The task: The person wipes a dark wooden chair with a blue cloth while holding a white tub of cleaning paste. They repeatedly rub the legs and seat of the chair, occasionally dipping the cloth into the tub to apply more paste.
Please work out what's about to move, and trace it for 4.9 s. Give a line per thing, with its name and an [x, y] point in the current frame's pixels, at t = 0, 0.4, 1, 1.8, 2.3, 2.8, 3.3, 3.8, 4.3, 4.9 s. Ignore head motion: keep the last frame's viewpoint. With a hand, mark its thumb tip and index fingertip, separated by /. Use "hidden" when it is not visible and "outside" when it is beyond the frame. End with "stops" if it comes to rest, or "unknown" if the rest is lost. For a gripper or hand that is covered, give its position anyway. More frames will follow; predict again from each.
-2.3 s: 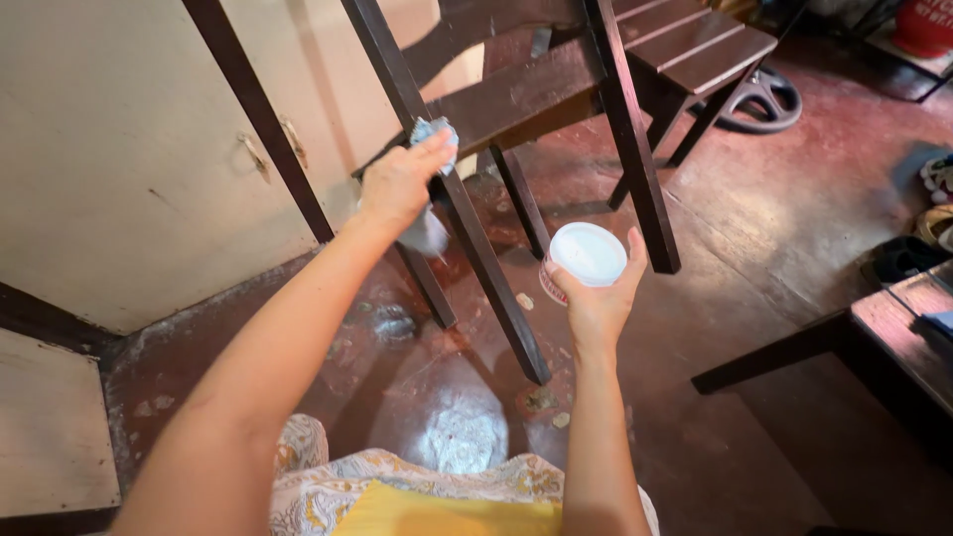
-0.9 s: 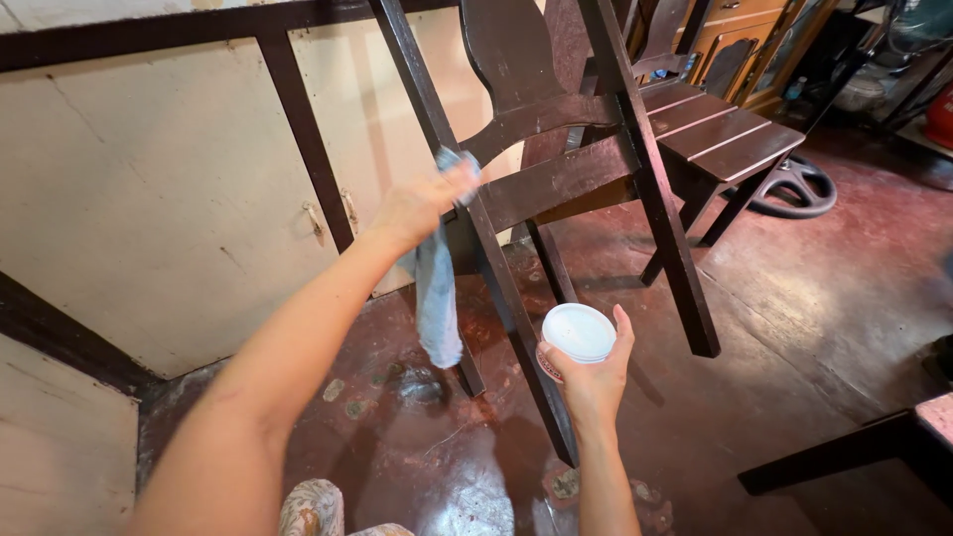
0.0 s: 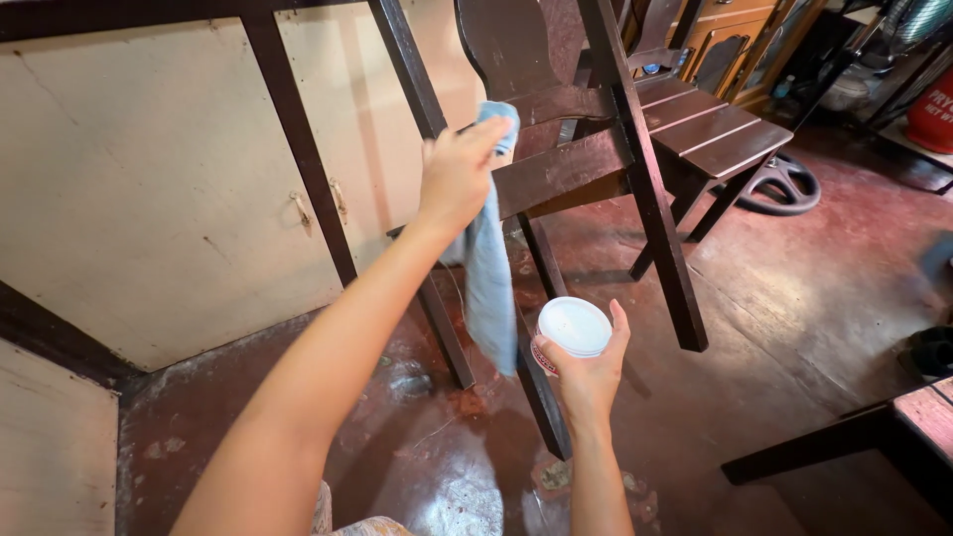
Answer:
light blue cloth: [490, 261] [462, 276] [465, 283] [516, 192] [605, 227] [500, 227] [513, 273] [516, 284] [506, 225] [518, 229]
white tub of cleaning paste: [572, 332] [577, 334] [583, 334] [637, 337] [643, 339] [619, 327] [612, 326] [586, 328] [578, 328] [597, 326]
left hand: [482, 159]/[502, 133] [500, 203]/[495, 199] [504, 199]/[501, 197] [600, 172]/[606, 162] [611, 181]/[614, 155] [532, 214]/[527, 185] [497, 216]/[484, 196] [537, 234]/[543, 233] [485, 136]/[483, 102] [547, 122]/[548, 99]
right hand: [538, 342]/[613, 302] [544, 345]/[618, 306] [552, 340]/[626, 305] [607, 339]/[679, 321] [616, 336]/[686, 323] [595, 328]/[658, 311] [584, 325]/[657, 309] [557, 329]/[629, 306] [549, 330]/[621, 308] [572, 329]/[639, 307]

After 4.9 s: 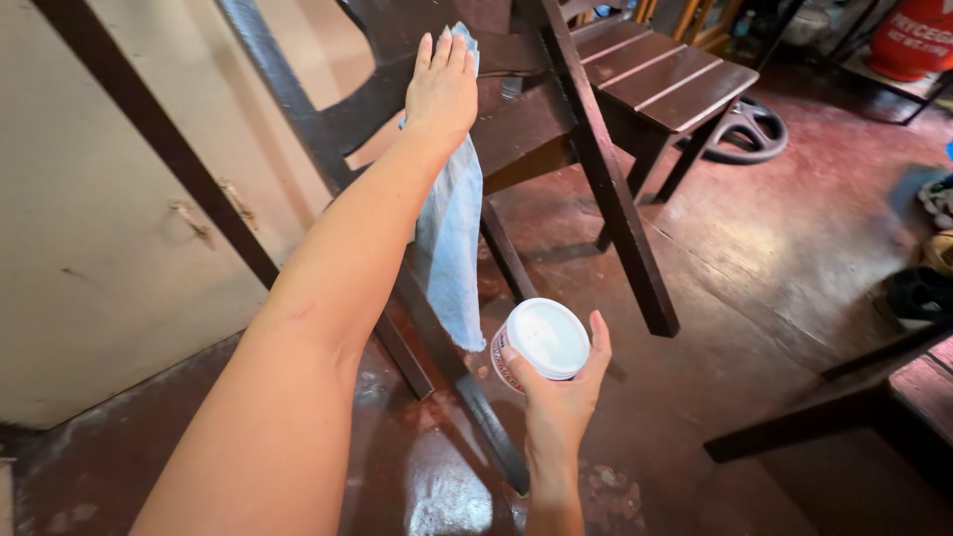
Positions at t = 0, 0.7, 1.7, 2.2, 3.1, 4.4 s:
light blue cloth: [451, 216] [505, 196] [515, 227] [510, 252] [427, 270] [363, 400]
white tub of cleaning paste: [542, 344] [574, 333] [572, 332] [554, 343] [530, 349] [485, 378]
left hand: [468, 79]/[467, 49] [532, 62]/[533, 43] [563, 148]/[569, 133] [507, 174]/[502, 136] [396, 207]/[411, 187] [335, 322]/[333, 318]
right hand: [508, 354]/[593, 312] [542, 341]/[623, 307] [538, 340]/[619, 305] [520, 353]/[604, 312] [491, 363]/[585, 311] [446, 403]/[537, 325]

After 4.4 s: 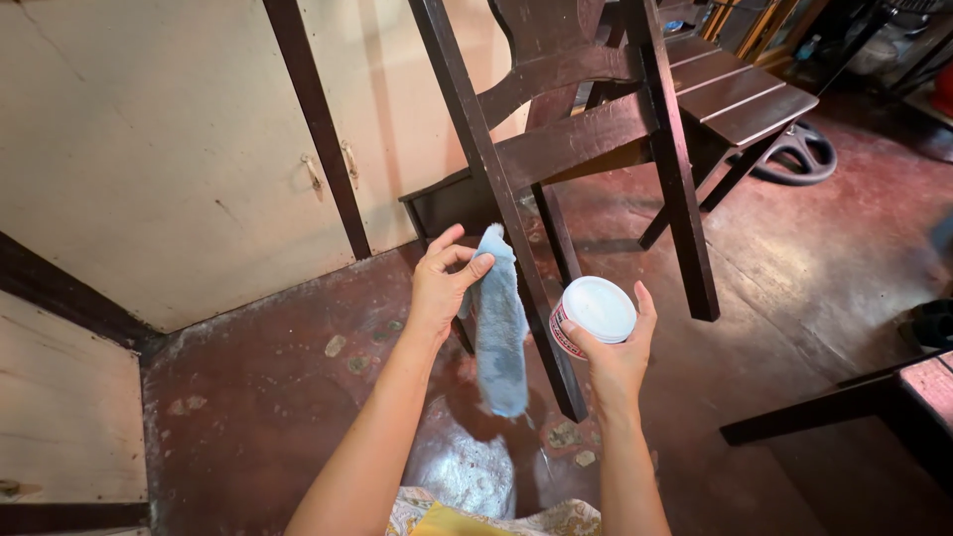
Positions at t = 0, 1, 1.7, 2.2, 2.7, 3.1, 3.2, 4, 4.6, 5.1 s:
light blue cloth: [500, 320] [473, 326] [485, 328] [491, 359] [502, 361] [471, 340] [412, 294] [450, 255] [425, 170] [484, 230]
white tub of cleaning paste: [594, 316] [578, 320] [576, 321] [560, 318] [555, 322] [574, 317] [582, 315] [599, 313] stops
left hand: [488, 261]/[483, 259] [464, 254]/[471, 260] [489, 271]/[486, 264] [527, 310]/[540, 283] [533, 324]/[552, 301] [494, 258]/[498, 231] [499, 252]/[521, 232] [508, 165]/[514, 159] [517, 141]/[516, 140] [544, 210]/[545, 202]
right hand: [566, 328]/[637, 284] [550, 333]/[617, 285] [546, 332]/[615, 282] [529, 343]/[601, 280] [527, 342]/[591, 281] [541, 344]/[620, 282] [547, 340]/[628, 281] [562, 335]/[648, 283] stops

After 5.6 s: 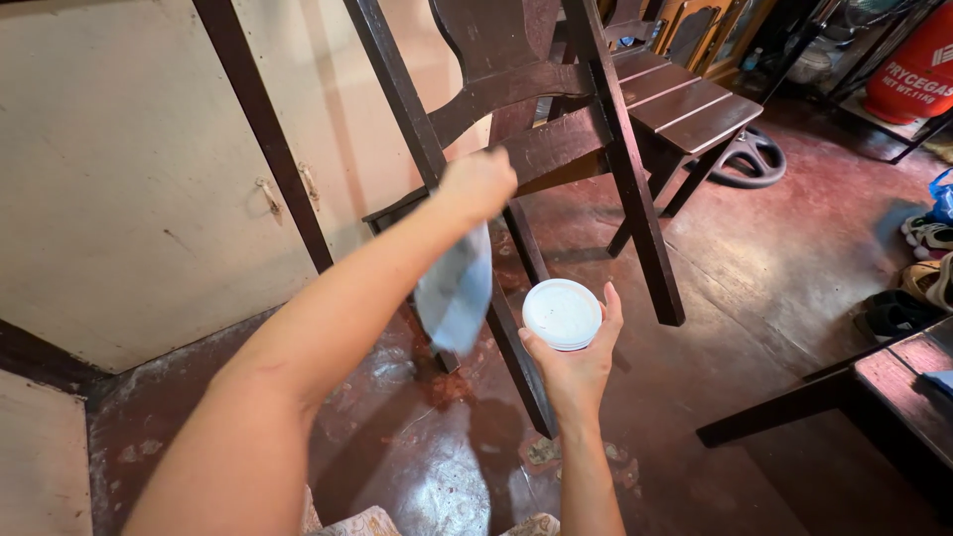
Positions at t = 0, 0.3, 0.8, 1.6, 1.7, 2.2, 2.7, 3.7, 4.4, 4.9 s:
light blue cloth: [456, 283] [454, 247] [454, 270] [448, 183] [410, 251] [397, 233] [404, 240] [431, 264] [407, 248] [464, 270]
left hand: [490, 177]/[488, 174] [471, 147]/[467, 144] [485, 185]/[483, 187] [435, 191]/[469, 184] [432, 187]/[467, 177] [418, 169]/[456, 149] [412, 165]/[455, 155] [418, 217]/[414, 172] [455, 178]/[459, 176] [476, 161]/[474, 158]

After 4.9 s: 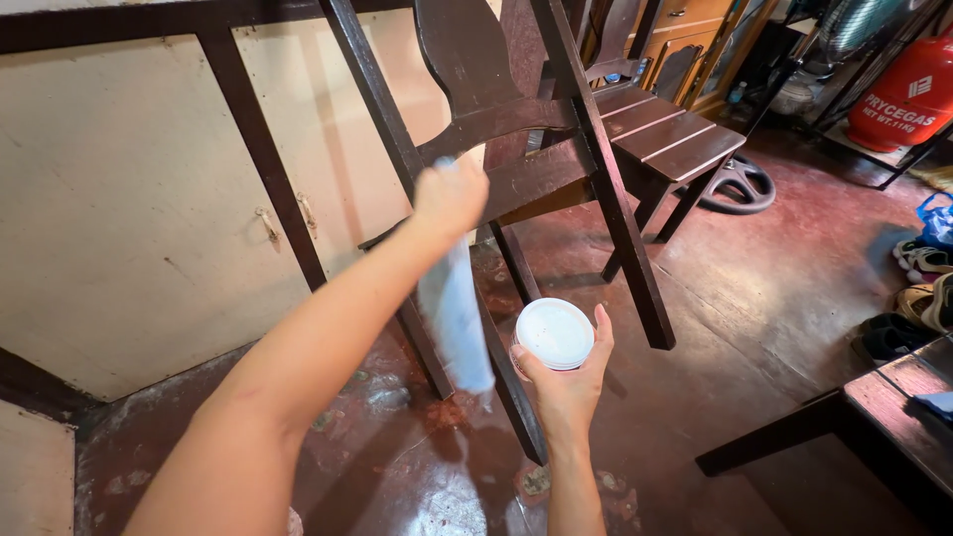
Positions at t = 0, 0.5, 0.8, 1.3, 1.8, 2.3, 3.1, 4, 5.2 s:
light blue cloth: [453, 295] [437, 269] [439, 283] [457, 325] [405, 260] [422, 328] [450, 351] [465, 364] [457, 404]
white tub of cleaning paste: [554, 335] [552, 334] [552, 333] [552, 332] [549, 332] [558, 338] [556, 343] [572, 349] [515, 351]
left hand: [463, 191]/[461, 188] [453, 160]/[452, 159] [464, 206]/[461, 197] [458, 255]/[465, 255] [425, 202]/[439, 186] [419, 262]/[453, 240] [438, 305]/[472, 277] [448, 332]/[480, 303] [474, 336]/[493, 316]
right hand: [515, 351]/[598, 307] [514, 351]/[597, 307] [511, 349]/[593, 303] [515, 349]/[596, 304] [514, 350]/[593, 307] [521, 353]/[603, 309] [524, 358]/[599, 312] [538, 361]/[615, 317] [491, 381]/[545, 312]

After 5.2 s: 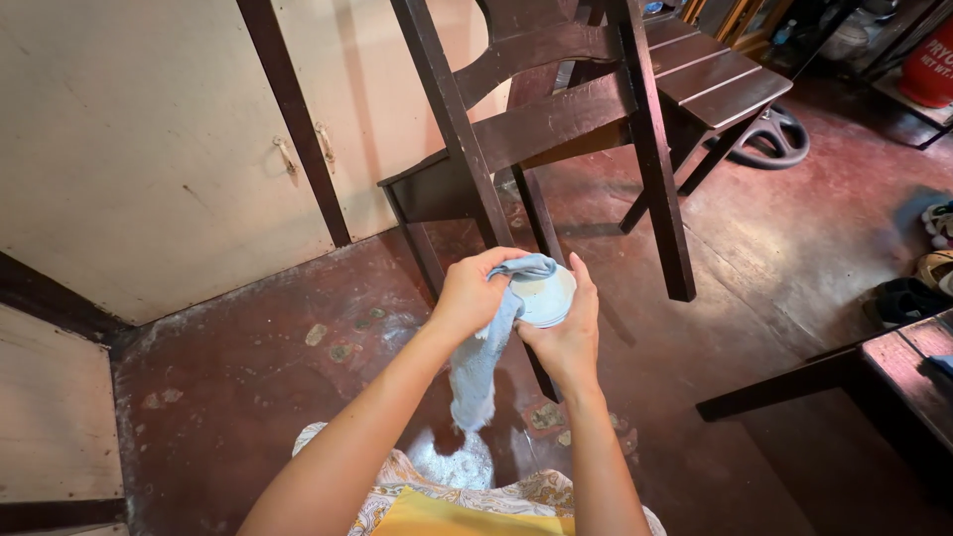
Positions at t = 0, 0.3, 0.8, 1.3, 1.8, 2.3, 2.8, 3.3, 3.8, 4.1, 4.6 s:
light blue cloth: [484, 342] [479, 352] [432, 226] [444, 229] [465, 234] [451, 240] [452, 250] [446, 231] [437, 197] [428, 201] [455, 246]
white tub of cleaning paste: [545, 295] [537, 298] [549, 296] [554, 297] [563, 293] [568, 298] [569, 297] [566, 292] [564, 290] [570, 286] [573, 285]
left hand: [504, 277]/[524, 258] [501, 285]/[527, 263] [454, 158]/[475, 136] [477, 133]/[489, 124] [498, 144]/[498, 143] [488, 163]/[492, 165] [481, 188]/[486, 177] [458, 167]/[480, 157] [434, 125]/[481, 118] [444, 142]/[483, 128] [495, 182]/[496, 181]
right hand: [519, 322]/[578, 257] [508, 322]/[571, 257] [521, 321]/[591, 259] [523, 321]/[594, 260] [531, 317]/[603, 258] [536, 318]/[609, 260] [537, 321]/[610, 263] [534, 315]/[606, 258] [534, 313]/[607, 258] [537, 307]/[611, 256] [539, 306]/[615, 257]

